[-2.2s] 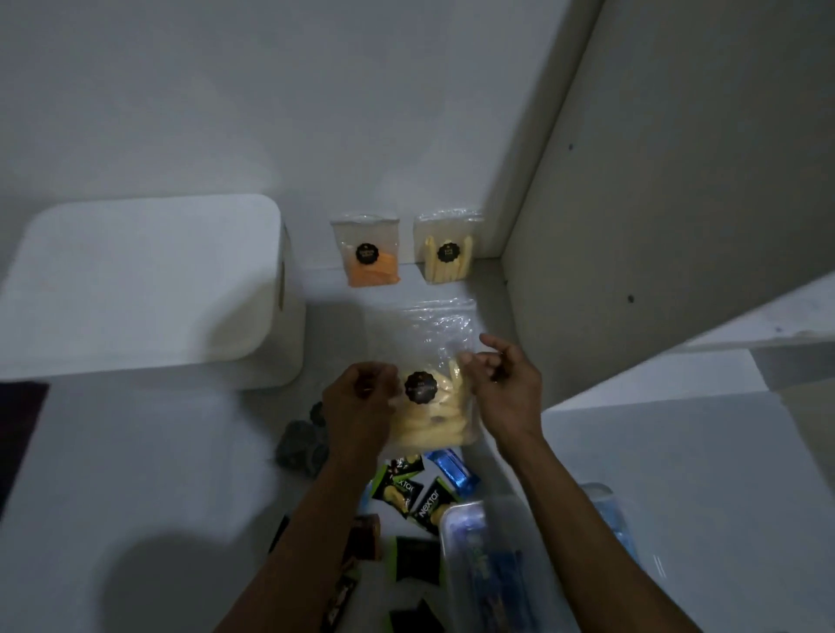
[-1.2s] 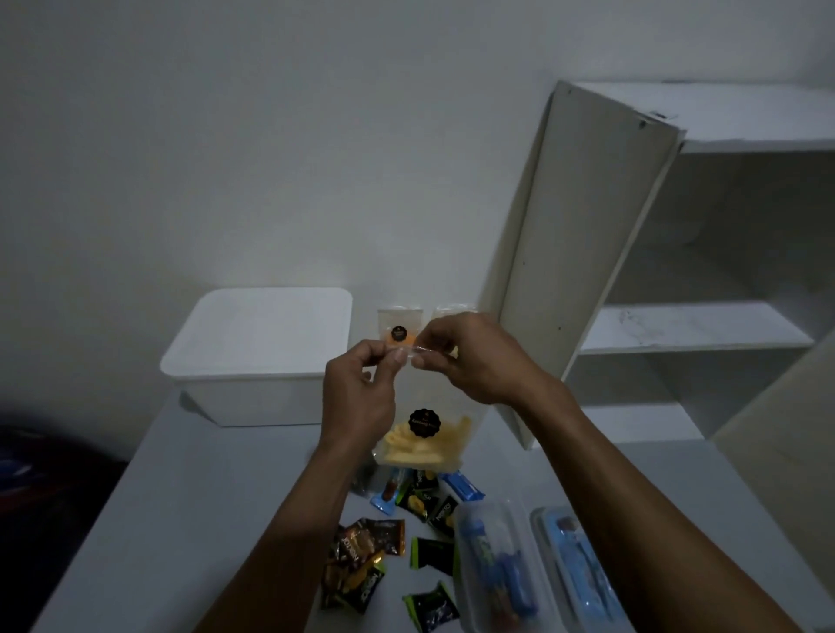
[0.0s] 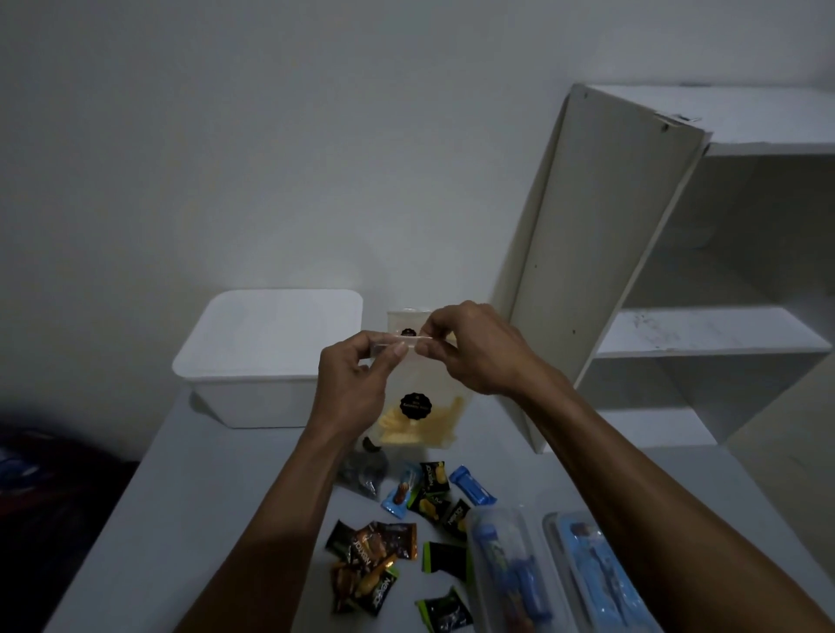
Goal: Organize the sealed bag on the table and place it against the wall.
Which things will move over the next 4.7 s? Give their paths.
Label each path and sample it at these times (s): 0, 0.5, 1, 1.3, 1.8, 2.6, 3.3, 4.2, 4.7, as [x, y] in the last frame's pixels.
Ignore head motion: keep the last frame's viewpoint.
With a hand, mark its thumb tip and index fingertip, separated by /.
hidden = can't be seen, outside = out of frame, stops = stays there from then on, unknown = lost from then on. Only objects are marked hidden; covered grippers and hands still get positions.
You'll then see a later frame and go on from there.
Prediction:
large clear bag of yellow snacks: [416, 399] [416, 403] [416, 405] [412, 396] [413, 394] [419, 393] [418, 406] [422, 400] [406, 415]
left hand: [402, 344]/[406, 342] [397, 348]/[402, 347] [404, 351]/[406, 344] [397, 342]/[397, 338] [395, 337]/[393, 335] [381, 333]/[386, 336] [404, 343]/[410, 346] [404, 347]/[410, 359] [404, 354]/[407, 369]
right hand: [415, 339]/[422, 342] [429, 349]/[437, 354] [444, 349]/[448, 355] [448, 351]/[453, 351] [443, 342]/[446, 340] [468, 341]/[469, 344] [430, 344]/[435, 352] [420, 349]/[421, 369] [415, 360]/[417, 380]

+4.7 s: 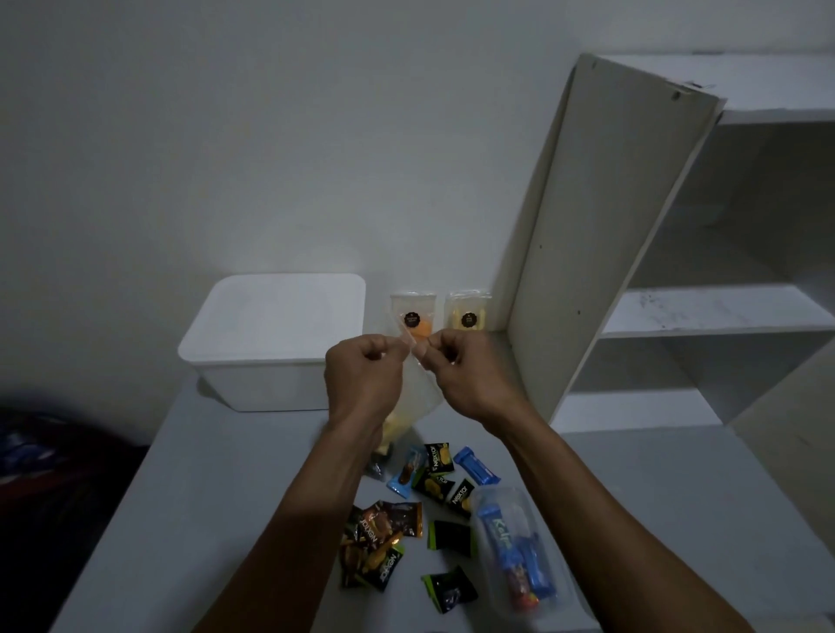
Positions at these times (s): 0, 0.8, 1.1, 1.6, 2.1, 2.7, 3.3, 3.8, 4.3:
large clear bag of yellow snacks: [410, 395] [414, 397] [425, 384] [433, 396] [447, 329] [417, 307] [417, 313] [410, 310] [410, 310]
clear bag of dark cookies: [378, 462] [378, 462] [378, 462] [378, 462] [378, 462] [378, 462] [378, 462] [378, 462] [381, 440]
left hand: [407, 335]/[410, 351] [404, 354]/[408, 360] [392, 332]/[392, 319] [395, 351]/[392, 348] [409, 306]/[405, 306] [389, 290]/[390, 295] [394, 297]/[383, 306] [366, 392]/[363, 393] [363, 424]/[352, 428]
right hand: [418, 341]/[420, 361] [429, 354]/[425, 375] [452, 345]/[455, 364] [485, 363]/[484, 369] [487, 302]/[484, 306] [444, 290]/[443, 297] [441, 296]/[447, 295] [423, 382]/[425, 378] [396, 412]/[414, 407]

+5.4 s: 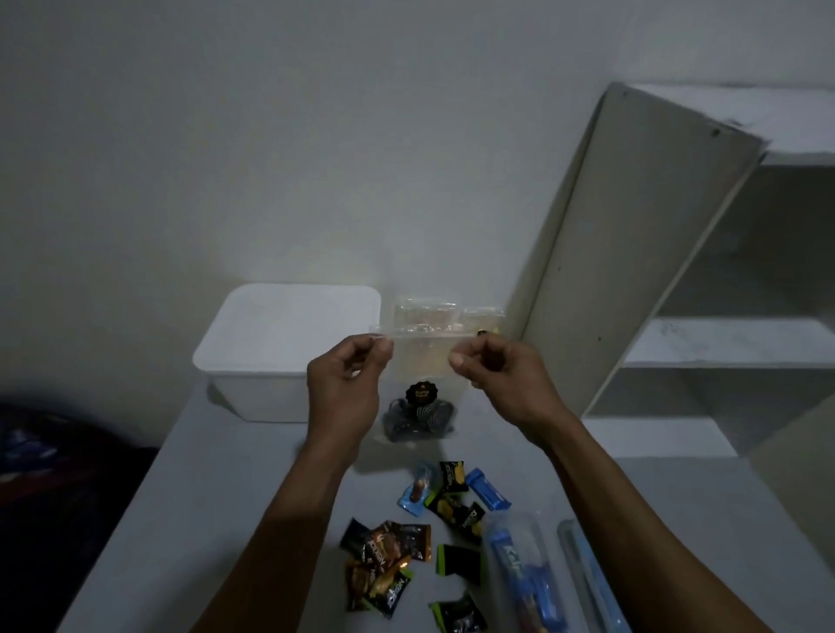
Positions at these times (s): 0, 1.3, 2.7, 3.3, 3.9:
left hand: [387, 341]/[390, 344] [402, 329]/[407, 336] [393, 322]/[397, 330] [376, 318]/[381, 321] [414, 328]/[409, 345]
right hand: [454, 358]/[455, 358] [417, 332]/[423, 335] [457, 319]/[465, 330] [459, 312]/[453, 332] [425, 348]/[427, 363]

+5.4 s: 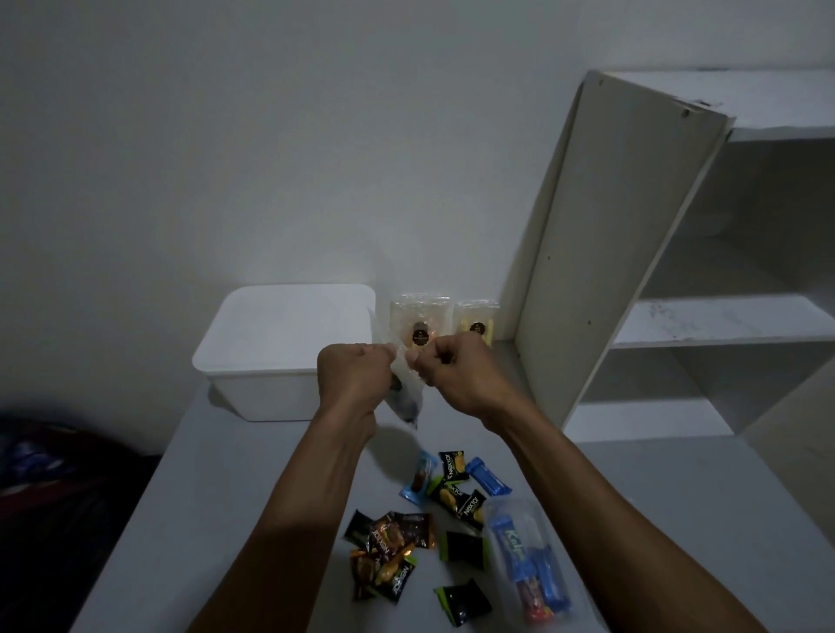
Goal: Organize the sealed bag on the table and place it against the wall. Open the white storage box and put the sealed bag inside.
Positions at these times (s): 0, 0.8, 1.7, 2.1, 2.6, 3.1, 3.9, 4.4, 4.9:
clear bag of dark cookies: [403, 389] [422, 368] [480, 344] [483, 335] stops
left hand: [394, 344]/[391, 355] [386, 317]/[387, 319] [454, 312]/[453, 306] [464, 302]/[461, 304] [464, 302]/[459, 303] [459, 300]/[444, 303] [241, 398]/[232, 387] [243, 329]/[214, 320] [242, 331]/[205, 316]
right hand: [410, 349]/[413, 370] [471, 326]/[465, 324] [513, 311]/[511, 314] [511, 305]/[509, 310] [506, 308]/[506, 308] [502, 314]/[510, 313] [343, 376]/[362, 365] [343, 324]/[375, 312] [345, 323]/[376, 313]

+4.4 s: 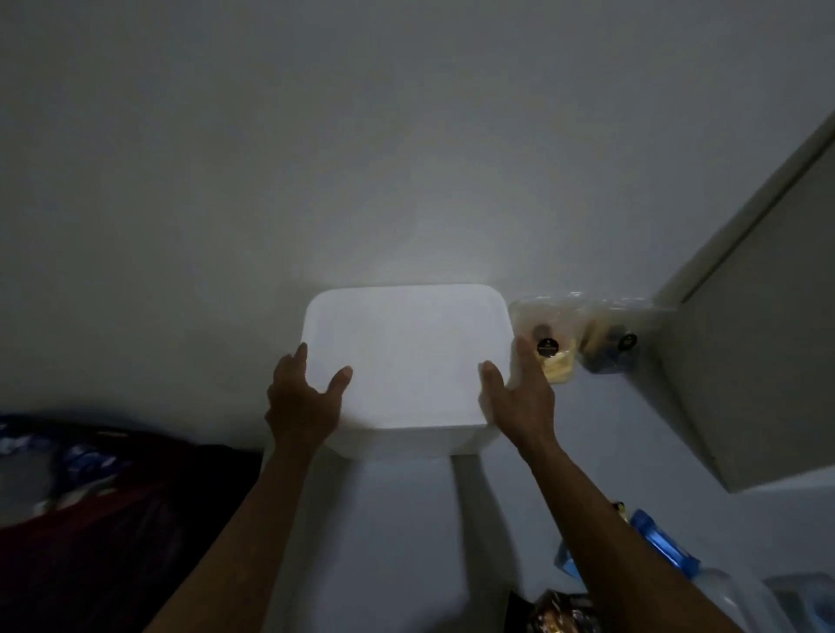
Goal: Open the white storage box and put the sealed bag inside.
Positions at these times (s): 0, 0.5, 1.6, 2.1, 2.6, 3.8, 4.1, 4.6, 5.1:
large clear bag of yellow snacks: [551, 345] [551, 345] [551, 345] [551, 345] [551, 345] [551, 345] [551, 345] [566, 341] [574, 349]
white storage box lid: [408, 355] [408, 357] outside [395, 603] [386, 624] [421, 525] stops
left hand: [351, 368]/[304, 349] [346, 368]/[289, 342] outside outside/[264, 618] outside/[279, 627] [629, 359]/[594, 331] [575, 309]/[542, 292] [549, 320]/[522, 303] [565, 321]/[542, 307]
right hand: [488, 361]/[521, 337] [485, 355]/[519, 336] outside outside/[544, 610] outside/[504, 620] [728, 360]/[727, 343] [677, 311]/[686, 288] [653, 332]/[650, 316] [650, 330]/[654, 327]

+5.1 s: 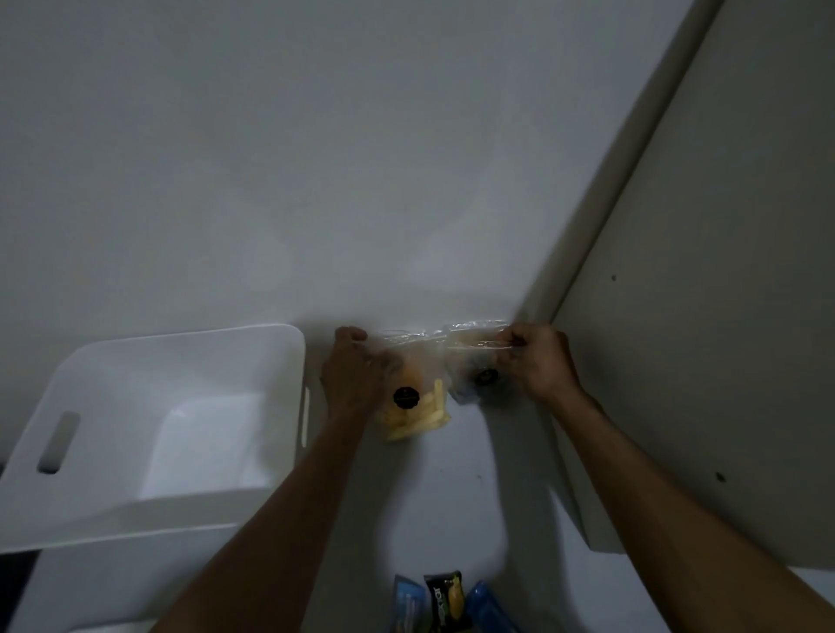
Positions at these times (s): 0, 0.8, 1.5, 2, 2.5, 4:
large clear bag of yellow snacks: [408, 390] [316, 338] [201, 359] [262, 385] [276, 383] [276, 383]
clear bag of dark cookies: [480, 369] [425, 357] [209, 397] [275, 403] stops
clear bag of orange snacks: hidden [379, 369] [379, 369] [379, 369] hidden [399, 359]
left hand: [394, 357]/[369, 340] [237, 263]/[239, 264] [137, 311]/[133, 308] [224, 347]/[223, 349] [184, 340]/[178, 325] [379, 350]/[375, 356]
right hand: [502, 361]/[503, 359] [407, 284]/[413, 276] [168, 370]/[179, 357] [256, 369]/[268, 368] [256, 366]/[276, 344] [499, 339]/[497, 332]

